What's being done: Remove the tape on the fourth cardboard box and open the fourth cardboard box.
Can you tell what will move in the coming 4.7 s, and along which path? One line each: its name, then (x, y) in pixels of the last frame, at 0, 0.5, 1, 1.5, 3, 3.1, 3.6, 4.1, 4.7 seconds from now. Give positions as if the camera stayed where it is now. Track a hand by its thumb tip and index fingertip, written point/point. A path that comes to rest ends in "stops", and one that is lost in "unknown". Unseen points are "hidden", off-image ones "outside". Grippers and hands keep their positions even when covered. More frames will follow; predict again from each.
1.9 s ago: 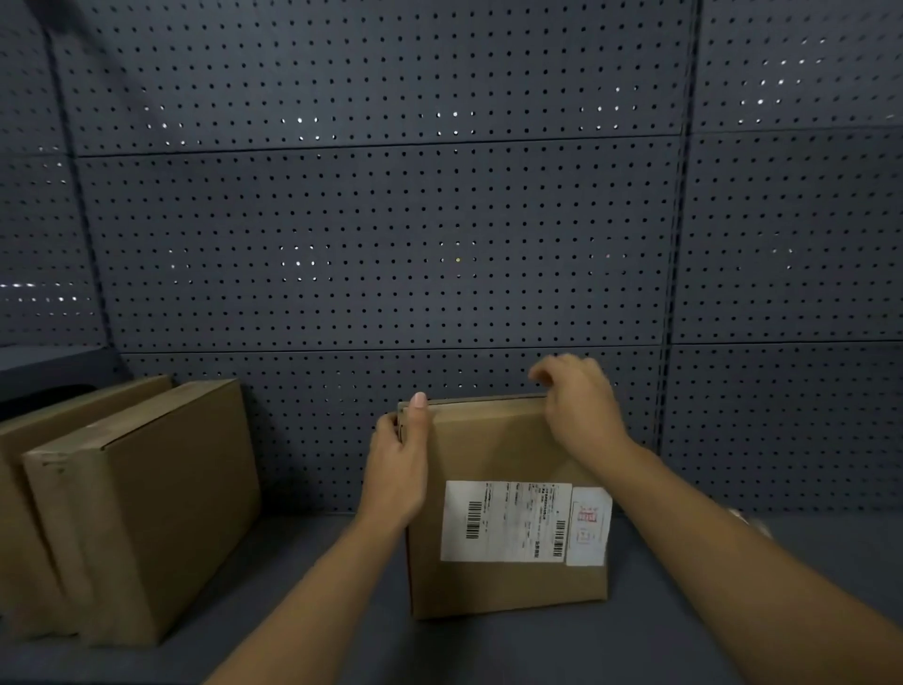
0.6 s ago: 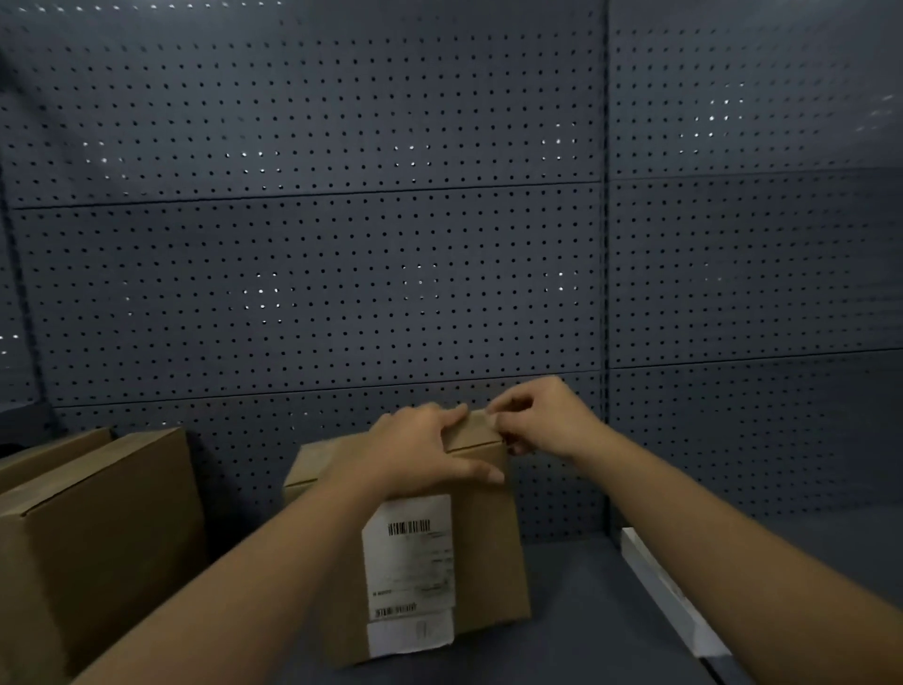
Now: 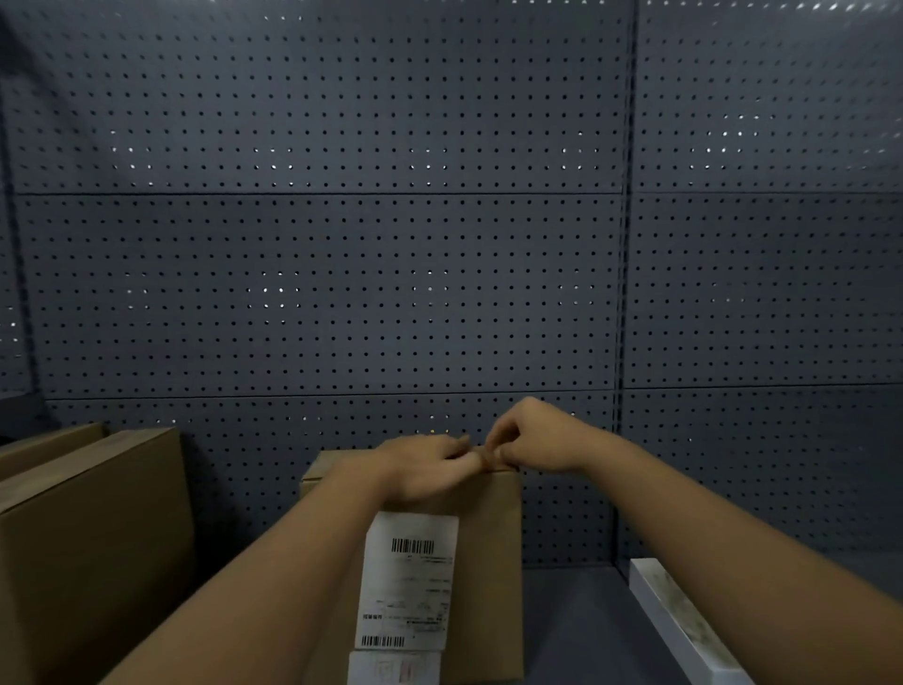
left hand: (495, 455)/(470, 436) (463, 443)/(458, 449) (463, 445)/(458, 453) (462, 446)/(456, 459) (458, 445)/(457, 460) (456, 447)/(456, 460) (458, 447)/(462, 448) stops
right hand: (504, 455)/(490, 461) (484, 440)/(480, 443) (483, 440)/(477, 448) (486, 441)/(481, 449) (481, 454)/(482, 458) (482, 459)/(485, 462) (492, 468)/(491, 471) (490, 465)/(489, 469) (487, 469)/(496, 471)

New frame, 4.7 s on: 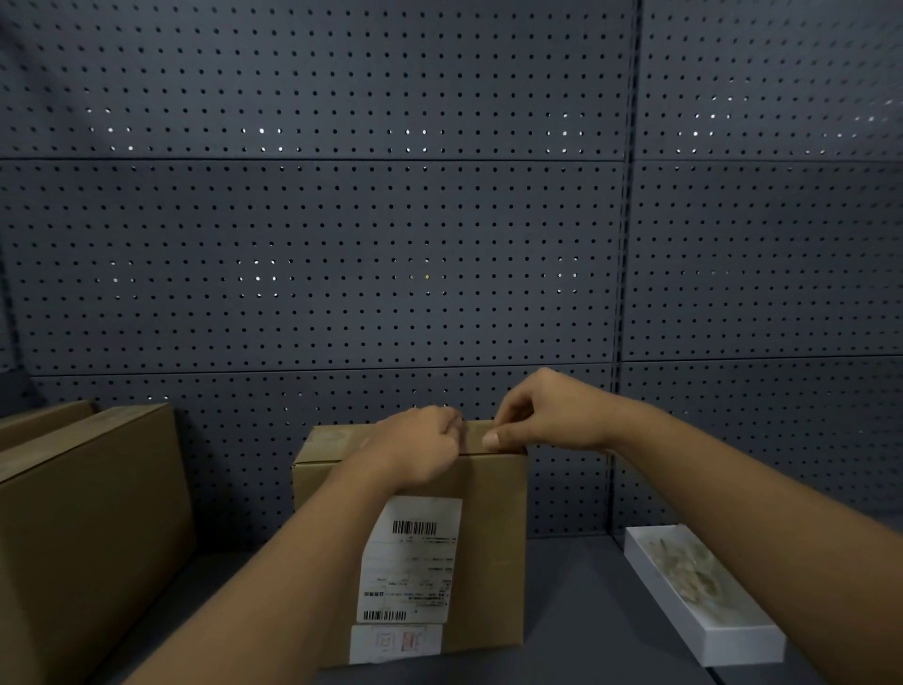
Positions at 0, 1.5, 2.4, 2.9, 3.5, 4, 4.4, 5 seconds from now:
cardboard box with white shipping label: (412, 545) (412, 543) (411, 546) (483, 508) (512, 567) (509, 569) (518, 574) (519, 572)
strip of clear tape: hidden (515, 428) (531, 438) (514, 350) (432, 416) (494, 427) (546, 438) hidden
left hand: (459, 416)/(461, 419) (463, 415)/(463, 414) (497, 425)/(467, 417) (494, 389)/(454, 352) (415, 416)/(439, 423) (405, 418)/(419, 423) (483, 427)/(495, 423) (496, 420)/(494, 436)
right hand: (487, 438)/(497, 441) (527, 412)/(541, 423) (549, 423)/(547, 426) (532, 325)/(534, 344) (435, 393)/(434, 411) (527, 360)/(525, 367) (523, 368)/(514, 400) (507, 424)/(553, 435)

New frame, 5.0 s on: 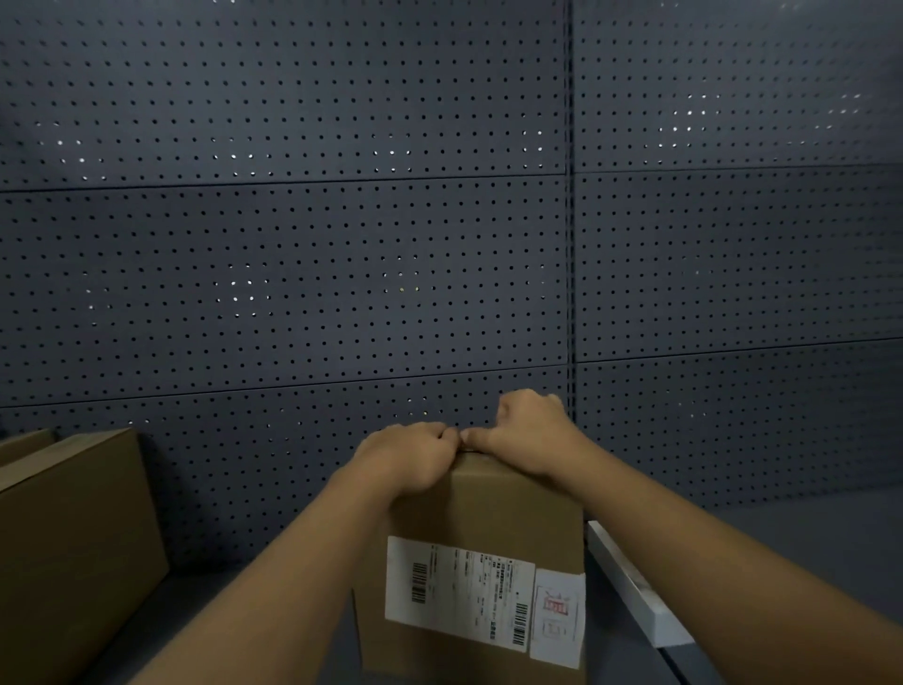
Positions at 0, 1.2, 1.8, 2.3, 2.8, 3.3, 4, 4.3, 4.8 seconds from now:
cardboard box with white shipping label: (473, 569) (463, 558) (461, 555) (500, 503) (511, 545) (505, 541) (512, 544) stops
strip of clear tape: hidden (532, 445) (566, 449) (529, 383) (436, 443) (504, 413) (486, 409) (475, 410) (472, 402)
left hand: (449, 425)/(451, 442) (448, 422)/(445, 444) (446, 416)/(439, 427) (431, 396)/(446, 421) (413, 431)/(432, 448) (414, 427)/(428, 434) (468, 406)/(463, 412) (448, 397)/(446, 409) (433, 391)/(434, 403)
right hand: (457, 429)/(499, 437) (528, 427)/(554, 446) (579, 466)/(567, 454) (537, 383)/(534, 366) (440, 435)/(434, 418) (510, 389)/(502, 382) (486, 389)/(487, 386) (487, 390)/(495, 399) (500, 398)/(496, 394)

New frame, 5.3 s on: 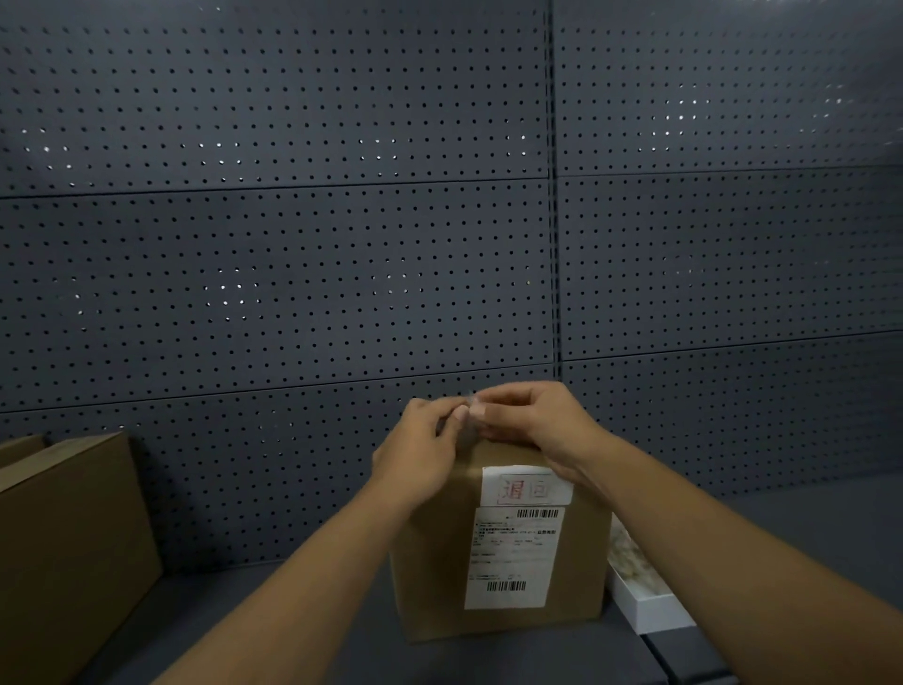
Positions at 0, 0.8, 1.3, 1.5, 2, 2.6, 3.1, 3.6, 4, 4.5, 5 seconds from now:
cardboard box with white shipping label: (501, 538) (501, 531) (500, 529) (500, 528) (498, 527) (479, 527) (456, 528) stops
strip of clear tape: (473, 411) (567, 363) (625, 513) hidden hidden hidden hidden hidden hidden hidden hidden
left hand: (463, 406)/(472, 394) (472, 428)/(473, 413) (472, 424)/(476, 431) (467, 424)/(473, 443) (465, 423)/(466, 436) (439, 430)/(447, 419) (420, 438)/(435, 418) (421, 439)/(437, 418) (424, 439)/(438, 419) (426, 435)/(438, 419) (485, 426)/(494, 427)
right hand: (476, 414)/(474, 403) (602, 361)/(597, 353) (650, 501)/(632, 498) (637, 531)/(619, 540) (637, 550)/(626, 553) (561, 404)/(550, 405) (523, 437)/(520, 439) (520, 435)/(518, 441) (522, 431)/(521, 441) (513, 428)/(522, 428) (516, 428)/(523, 433)

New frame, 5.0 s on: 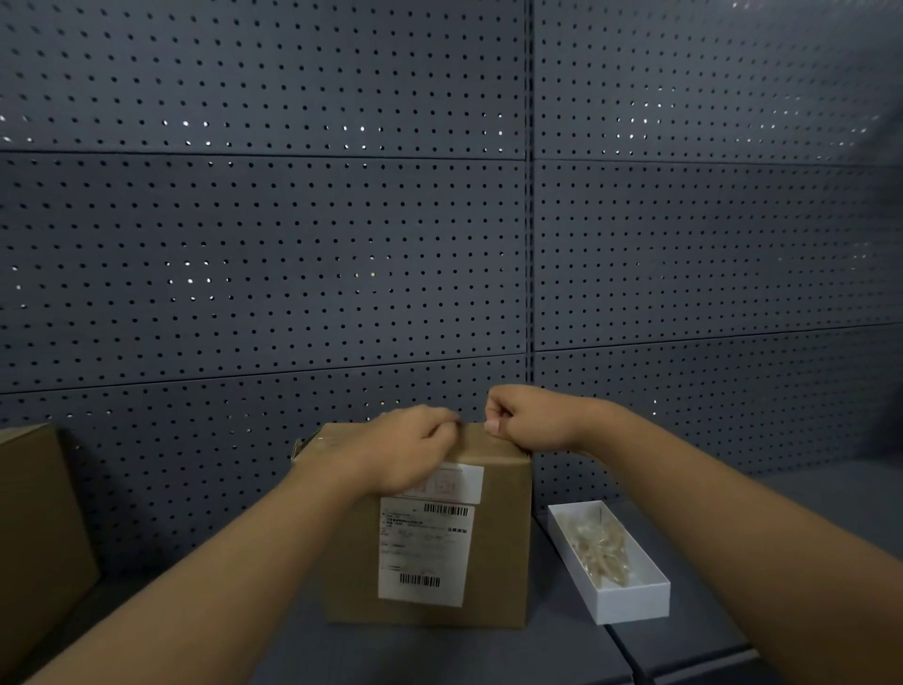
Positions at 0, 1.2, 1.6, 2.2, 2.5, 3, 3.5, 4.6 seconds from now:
cardboard box with white shipping label: (419, 527) (425, 526) (432, 517) (393, 514) (392, 538) (387, 540) (392, 536) (397, 540)
strip of clear tape: hidden (526, 435) (516, 413) (379, 365) (344, 397) (335, 417) (392, 427) (450, 424)
left hand: (454, 419)/(463, 420) (508, 448)/(477, 410) (498, 455)/(464, 387) (359, 354)/(376, 390) (340, 391)/(368, 426) (310, 421)/(318, 433) (314, 416)/(317, 426) (387, 411)/(387, 427)
right hand: (486, 421)/(493, 426) (525, 444)/(524, 443) (512, 398)/(525, 419) (365, 337)/(387, 359) (323, 380)/(341, 394) (334, 385)/(336, 393) (356, 358)/(394, 386) (457, 411)/(486, 424)

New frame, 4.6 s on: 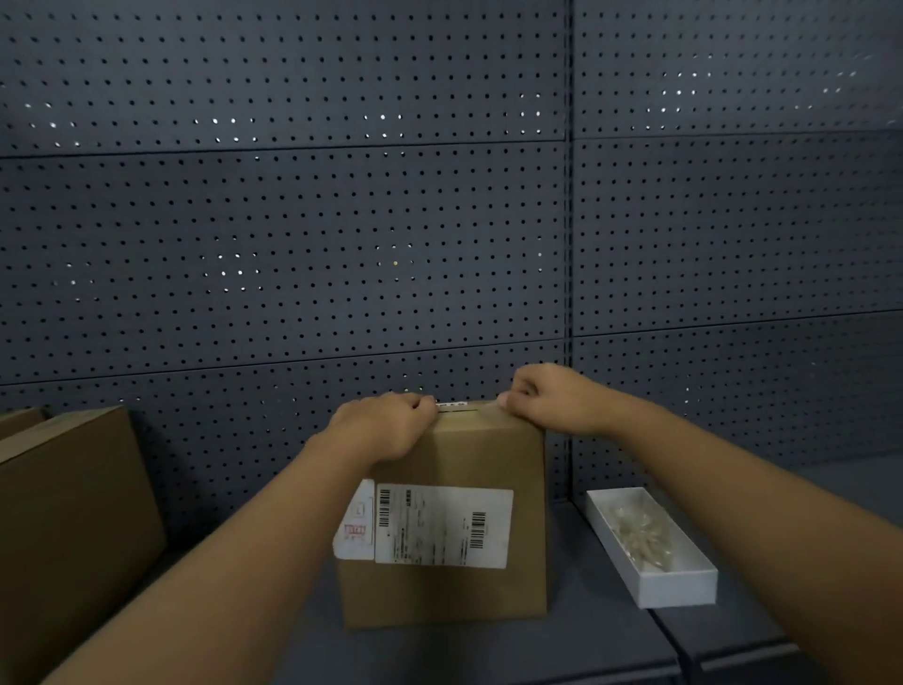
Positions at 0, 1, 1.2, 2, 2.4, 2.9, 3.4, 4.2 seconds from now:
cardboard box with white shipping label: (442, 517) (445, 514) (443, 513) (445, 513) (443, 512) (452, 492) stops
strip of clear tape: (490, 407) (556, 414) (558, 403) (569, 458) (564, 429) (512, 354) (472, 373) (479, 391)
left hand: (427, 394)/(426, 410) (496, 389)/(495, 397) (495, 390)/(491, 398) (501, 393)/(499, 397) (503, 390)/(487, 378) (514, 350)/(517, 354) (427, 358)/(436, 373) (452, 366)/(461, 383)
right hand: (497, 394)/(526, 406) (574, 410)/(578, 370) (572, 391)/(546, 388) (580, 439)/(589, 438) (573, 422)/(585, 413) (501, 359)/(520, 356) (516, 376)/(502, 355) (526, 401)/(499, 393)

